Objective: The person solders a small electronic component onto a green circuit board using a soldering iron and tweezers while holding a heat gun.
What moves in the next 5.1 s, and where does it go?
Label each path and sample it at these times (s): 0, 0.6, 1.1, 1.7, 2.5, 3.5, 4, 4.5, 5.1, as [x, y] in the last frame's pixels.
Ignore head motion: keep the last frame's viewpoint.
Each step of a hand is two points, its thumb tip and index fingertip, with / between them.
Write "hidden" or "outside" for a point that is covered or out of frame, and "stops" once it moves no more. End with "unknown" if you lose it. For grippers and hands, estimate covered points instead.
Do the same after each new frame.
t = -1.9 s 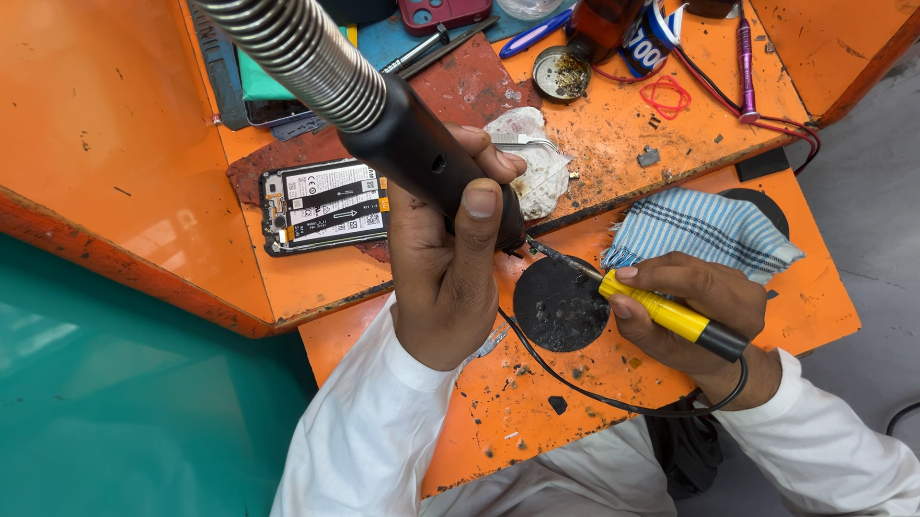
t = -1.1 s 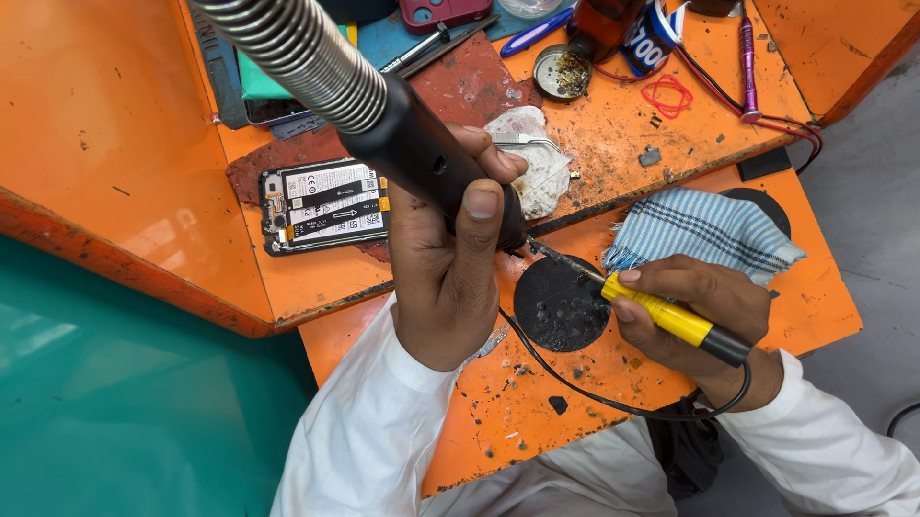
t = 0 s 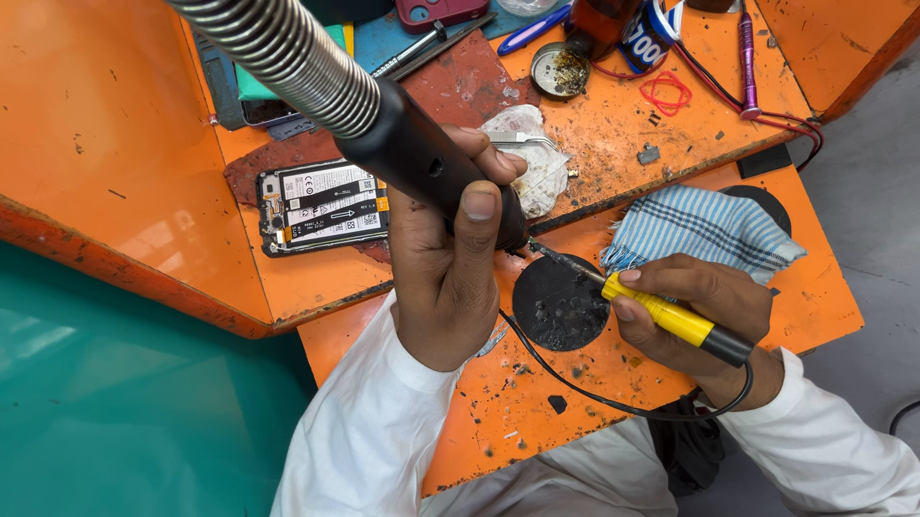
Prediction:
yellow soldering iron: [657, 307] [655, 310] [659, 310] [693, 290] [637, 112] [713, 143] [669, 309] [652, 304] [654, 306]
right hand: [615, 295]/[637, 278] [614, 296]/[635, 280] [615, 296]/[637, 280] [645, 267]/[680, 245] [612, 107]/[640, 95] [685, 124]/[701, 119] [636, 285]/[660, 280] [614, 281]/[642, 281] [616, 282]/[641, 279]

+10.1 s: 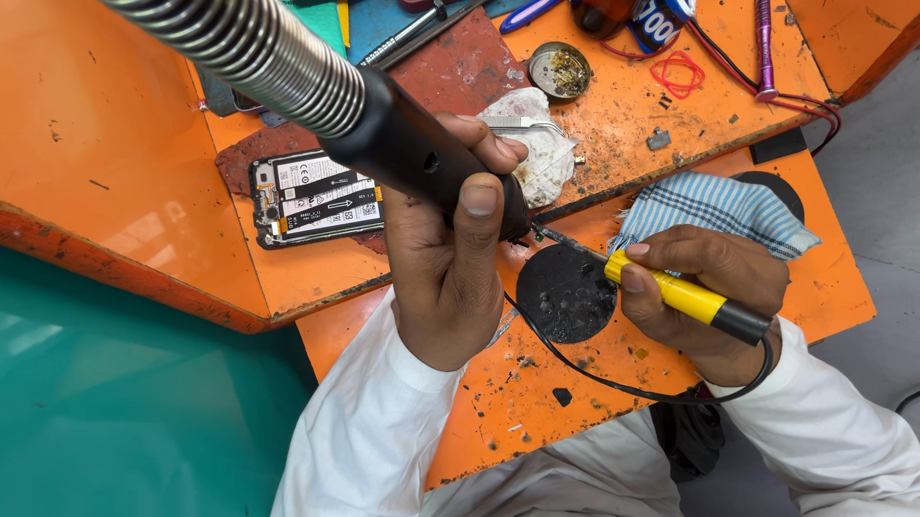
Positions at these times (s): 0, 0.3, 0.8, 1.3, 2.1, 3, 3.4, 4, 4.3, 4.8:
black heat gun with metal spring: [413, 148] [408, 148] [407, 147] [409, 150] [406, 150] [408, 153] [417, 155] [398, 137] [390, 127] [386, 130]
yellow soldering iron: [664, 289] [662, 289] [661, 289] [672, 293] [667, 293] [667, 297] [665, 297] [684, 295] [679, 286] [668, 284]
left hand: [483, 192]/[477, 150] [478, 190]/[475, 147] [479, 192]/[475, 151] [482, 193]/[475, 150] [480, 193]/[473, 150] [482, 195]/[475, 154] [486, 196]/[480, 156] [487, 170]/[485, 139] [484, 156]/[479, 132] [483, 150]/[478, 136]
right hand: [620, 266]/[647, 256] [618, 267]/[644, 258] [622, 267]/[652, 260] [629, 263]/[658, 262] [623, 269]/[651, 264] [624, 269]/[652, 266] [624, 273]/[649, 267] [643, 263]/[664, 250] [635, 267]/[657, 244] [622, 276]/[642, 243]

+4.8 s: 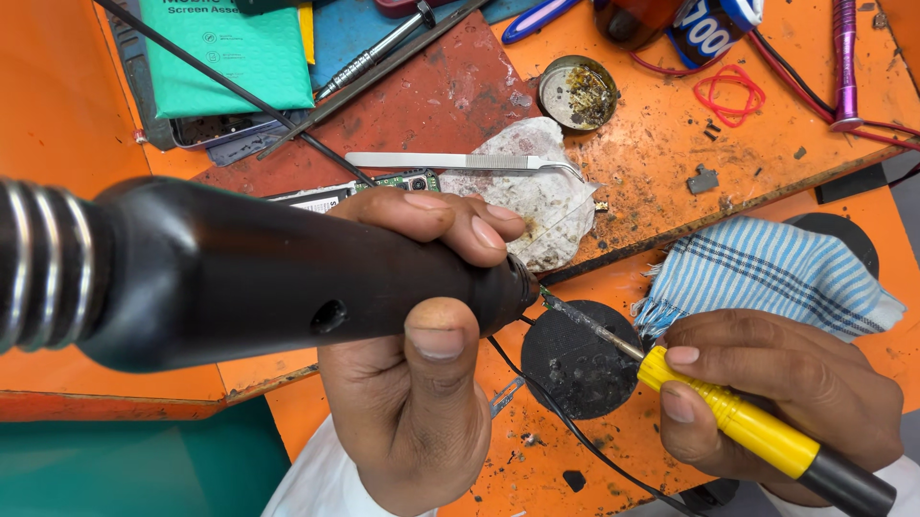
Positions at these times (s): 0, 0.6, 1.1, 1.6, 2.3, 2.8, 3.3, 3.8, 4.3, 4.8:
black heat gun with metal spring: [287, 273] [289, 279] [291, 285] [287, 291] [333, 312] [370, 326] [292, 353] [326, 325] [301, 343] [286, 394]
yellow soldering iron: [717, 406] [711, 406] [711, 409] [781, 431] [862, 409] outside outside hidden hidden hidden
left hand: [440, 319]/[450, 242] [437, 325]/[452, 249] [442, 327]/[456, 251] [438, 339]/[453, 256] [459, 398]/[467, 297] [472, 414]/[477, 303] [428, 423]/[429, 311] [447, 405]/[455, 304] [432, 413]/[443, 318] [409, 462]/[423, 352]
right hand: [652, 378]/[682, 345] [650, 377]/[679, 345] [645, 374]/[677, 344] [732, 382]/[756, 371] outside/[883, 368] outside outside outside [689, 206]/[707, 176] [576, 272]/[585, 254]

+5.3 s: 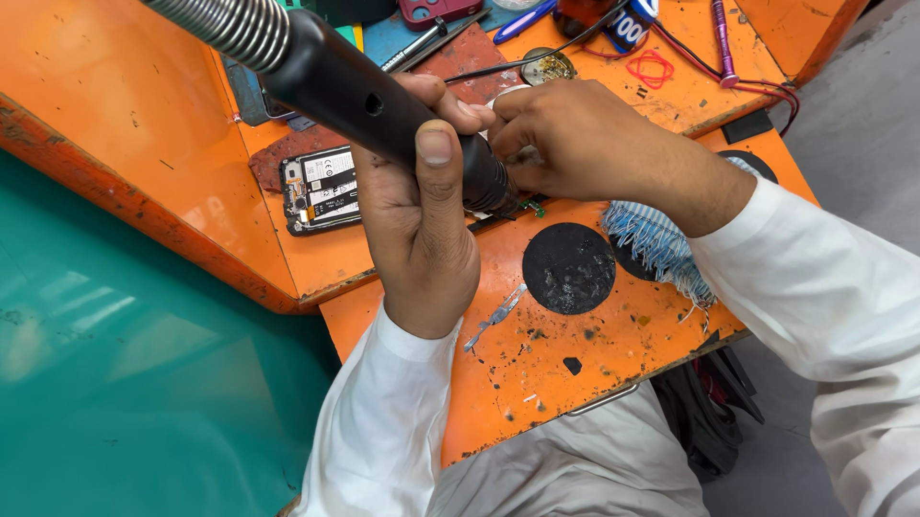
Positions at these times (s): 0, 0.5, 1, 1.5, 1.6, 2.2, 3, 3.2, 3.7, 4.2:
black heat gun with metal spring: [369, 106] [381, 118] [392, 120] [399, 114] [398, 115] [393, 118] [397, 118] [402, 104] [405, 93] [405, 92]
curved metal tweezers: [508, 105] [508, 105] [508, 105] [516, 77] [597, 71] [776, 125] [722, 108] [725, 115] [769, 126] [729, 130]
left hand: [437, 139]/[442, 110] [441, 148]/[445, 121] [455, 148]/[456, 116] [461, 143]/[465, 119] [458, 144]/[461, 117] [454, 149]/[453, 121] [450, 148]/[458, 122] [459, 144]/[468, 116] [461, 132]/[472, 110] [463, 129]/[473, 108]
right hand: [513, 175]/[509, 161] [588, 170]/[594, 151] [546, 119]/[536, 92] [581, 110]/[570, 73] [644, 117]/[634, 79] [682, 140]/[715, 125] [646, 139]/[684, 90] [645, 143]/[671, 102] [659, 146]/[685, 133] [643, 139]/[662, 132]

